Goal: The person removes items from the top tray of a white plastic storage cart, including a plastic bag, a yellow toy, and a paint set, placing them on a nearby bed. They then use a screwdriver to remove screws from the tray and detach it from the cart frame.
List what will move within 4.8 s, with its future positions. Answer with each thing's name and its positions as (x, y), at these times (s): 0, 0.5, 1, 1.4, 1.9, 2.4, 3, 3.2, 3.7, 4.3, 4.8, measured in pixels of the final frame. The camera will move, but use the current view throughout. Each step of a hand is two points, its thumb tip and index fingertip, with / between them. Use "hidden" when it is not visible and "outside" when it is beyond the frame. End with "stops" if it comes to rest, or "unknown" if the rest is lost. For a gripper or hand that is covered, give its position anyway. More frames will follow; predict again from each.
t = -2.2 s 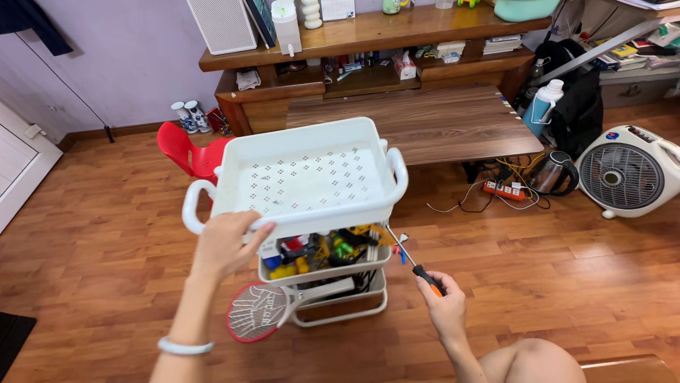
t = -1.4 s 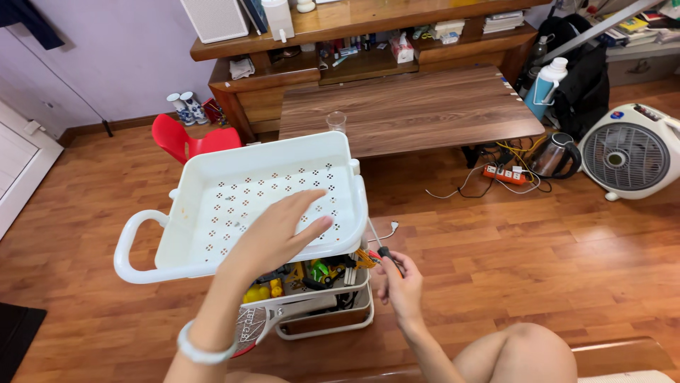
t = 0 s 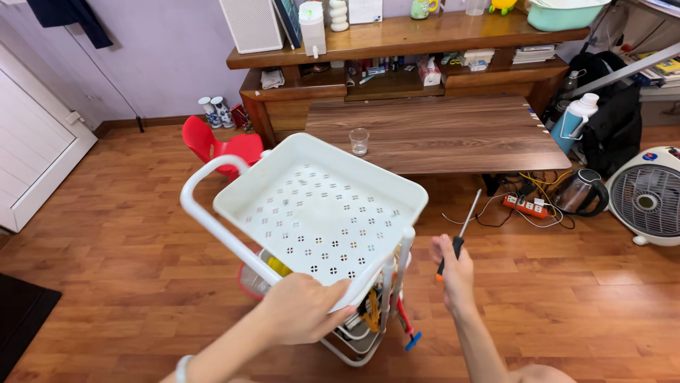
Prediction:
white perforated plastic tray: (322, 213) (340, 209) (346, 201) (371, 216) (370, 207) (354, 215) (356, 213) (355, 211) (355, 211) (355, 211) (349, 216)
white U-shaped cart handle: (234, 245) (250, 228) (247, 178) (284, 146) (292, 131) (319, 118) (319, 119) (316, 117) stops
black and orange screwdriver: (459, 239) (455, 205) (458, 250) (457, 280) (470, 200) (409, 254) (409, 246) (413, 238) (413, 239) (402, 244) (401, 250)
small white plastic plug: (408, 232) (410, 246) (378, 271) (346, 287) (327, 271) (256, 244) (252, 239) (249, 236) (251, 236) hidden hidden
small white plastic plug: (266, 154) (293, 137) (339, 124) (410, 137) (418, 137) (438, 185) (440, 192) stops
left hand: (350, 310)/(337, 293) (295, 265)/(246, 237) (263, 225)/(245, 191) (262, 203)/(216, 195) (291, 220)/(268, 199) (263, 185)/(255, 165) (254, 239)/(258, 232) (257, 238)/(259, 231) (261, 241)/(257, 232) (258, 249)/(253, 235) (251, 255)/(248, 240)
right hand: (447, 240)/(438, 242) (431, 212)/(440, 217) (428, 254)/(440, 262) (436, 271)/(430, 273) (441, 210)/(454, 210) (390, 254)/(396, 261) (393, 250)/(398, 252) (397, 244)/(404, 259) (395, 246)/(401, 257) (385, 251)/(389, 252) (384, 256)/(388, 257)

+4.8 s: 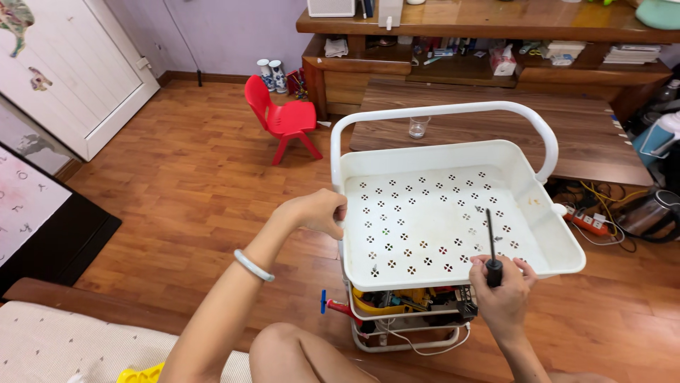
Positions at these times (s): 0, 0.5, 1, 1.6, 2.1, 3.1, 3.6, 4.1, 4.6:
white rolling storage cart: (409, 303) (419, 309) (421, 308) (444, 318) stops
white perforated plastic tray: (448, 216) (445, 224) (446, 226) (457, 237) stops
white U-shaped cart handle: (436, 109) (436, 114) (438, 117) (441, 123) stops
black and orange screwdriver: (493, 261) (594, 204) (543, 194) (542, 193) (547, 192) (598, 225) (603, 225) (597, 219) (594, 220)
small white plastic plug: hidden hidden hidden (409, 223) (449, 243) (559, 234) stops
small white plastic plug: (560, 210) (560, 210) hidden hidden hidden (559, 224) (560, 225) (555, 225) (557, 219)
left hand: (337, 237)/(334, 220) (332, 235)/(329, 224) (332, 237)/(327, 224) (365, 222)/(363, 206) (424, 246)/(425, 232) (544, 228)/(540, 222) (544, 228)/(541, 221) (538, 230)/(541, 227) (544, 227)/(546, 217)
right hand: (473, 263)/(476, 264) (577, 225)/(578, 210) (552, 223)/(557, 215) (550, 223)/(556, 213) (550, 223)/(557, 214) (576, 243)/(571, 228) (578, 240)/(576, 230) (581, 228)/(572, 225) (583, 227)/(577, 221)

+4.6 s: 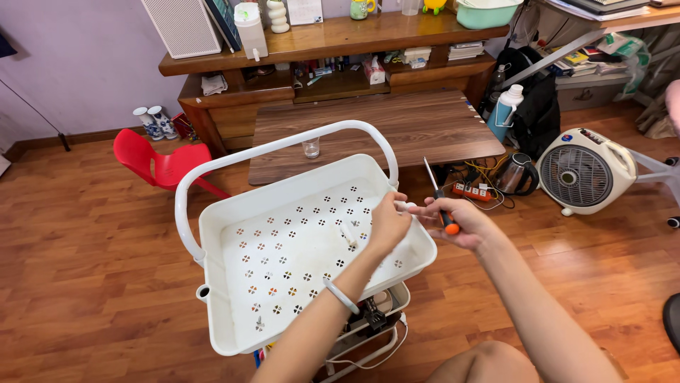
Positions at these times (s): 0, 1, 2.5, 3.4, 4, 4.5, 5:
black and orange screwdriver: (439, 196) (457, 215) (445, 215) (449, 219) (449, 213) (454, 207) (368, 223)
small white plastic plug: (408, 205) (411, 220) (413, 221) (412, 224) hidden hidden (330, 247)
left hand: (408, 212)/(408, 203) (402, 216)/(408, 215) (406, 225)/(412, 215) (403, 234)/(421, 217) (401, 227)/(414, 220) (403, 220)/(406, 210) (338, 258)/(337, 236)
right hand: (432, 204)/(429, 200) (444, 229)/(443, 225) (429, 234)/(430, 225) (430, 238)/(435, 229) (432, 229)/(433, 223) (436, 218)/(441, 212) (356, 242)/(351, 232)

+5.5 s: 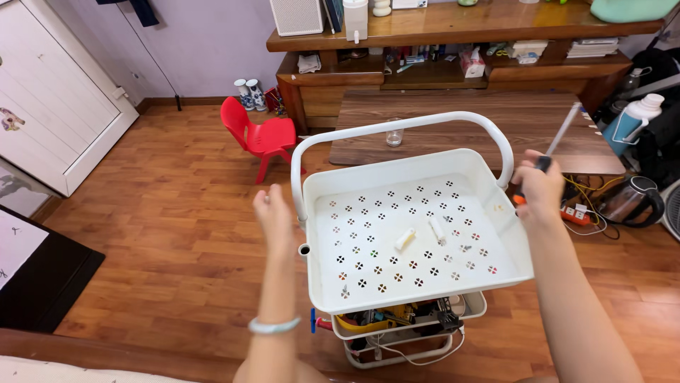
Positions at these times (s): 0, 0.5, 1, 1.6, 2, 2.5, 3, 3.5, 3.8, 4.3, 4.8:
white perforated plastic tray: (409, 231) (409, 231) (409, 231) (409, 231) (409, 231) (409, 231) (409, 231) (400, 228) (409, 223) (410, 217) (418, 176)
white U-shaped cart handle: (393, 126) (387, 122) (385, 112) (380, 101) (393, 79) (397, 179) (393, 182) (389, 182) (396, 178) (398, 174) (411, 126)
black and orange screwdriver: (546, 159) (511, 167) (512, 160) (525, 146) (545, 148) (565, 167) (526, 147) (577, 227) (552, 246) (554, 250) (605, 222)
left hand: (283, 190)/(275, 199) (296, 200)/(296, 204) (294, 190)/(292, 187) (285, 190)/(287, 190) (288, 158)/(292, 157) (310, 239)/(306, 230) (312, 262)/(299, 266) (306, 261)/(317, 273) (318, 262)/(325, 265) (314, 243)/(323, 249) (304, 221)/(315, 224)
right hand: (514, 178)/(525, 160) (489, 174)/(503, 179) (490, 166)/(496, 167) (495, 145)/(497, 140) (516, 137)/(516, 132) (534, 170)/(529, 170) (506, 154)/(504, 156) (550, 219)/(542, 218) (523, 241)/(516, 226) (518, 255)/(519, 229) (555, 229)/(555, 195)

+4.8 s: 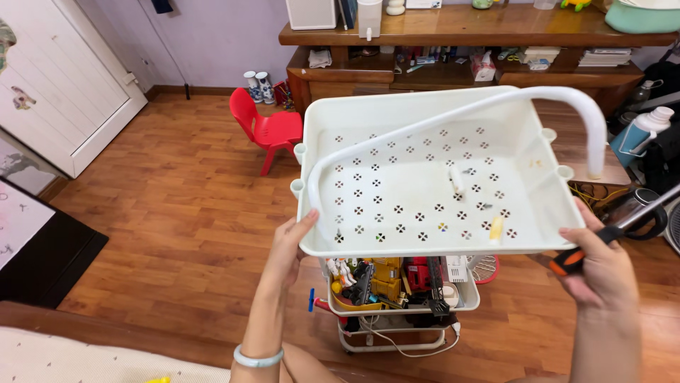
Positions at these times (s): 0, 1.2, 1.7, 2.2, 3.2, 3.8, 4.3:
white rolling storage cart: (395, 289) (395, 289) (395, 289) (395, 289) (406, 249) (409, 241) (398, 248)
white perforated plastic tray: (430, 176) outside outside outside stops
white U-shaped cart handle: (425, 124) outside outside outside hidden hidden hidden
black and orange screwdriver: (616, 230) hidden hidden hidden (530, 214) (516, 208) (506, 217)
left hand: (312, 216)/(323, 219) outside outside (109, 344)/(88, 342) (322, 205)/(319, 206) (319, 199)/(314, 206) (308, 217)/(303, 225)
right hand: (565, 234)/(566, 200) (300, 243)/(298, 244) unknown

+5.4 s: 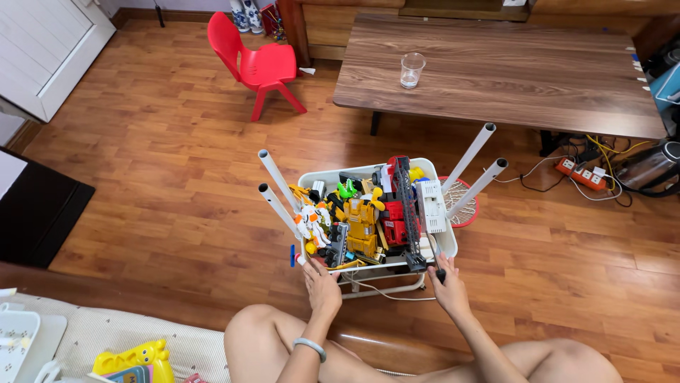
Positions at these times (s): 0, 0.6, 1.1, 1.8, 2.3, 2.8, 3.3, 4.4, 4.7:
white rolling storage cart: (374, 221) (373, 225) (395, 231) (435, 228) (429, 223) (429, 220) stops
black and orange screwdriver: (439, 270) (429, 276) (454, 274) (456, 265) (453, 263) (455, 266) (454, 270) (455, 266) (449, 277)
left hand: (336, 270)/(311, 258) (332, 269)/(319, 264) (509, 195)/(490, 187) (493, 180)/(483, 179) stops
right hand: (429, 268)/(436, 253) (426, 275)/(432, 267) (458, 276)/(450, 282) (456, 263)/(450, 269) (454, 262)/(446, 268) (458, 259)/(447, 265) (457, 261)/(446, 268) (448, 263)/(449, 264) (451, 262)/(443, 272)

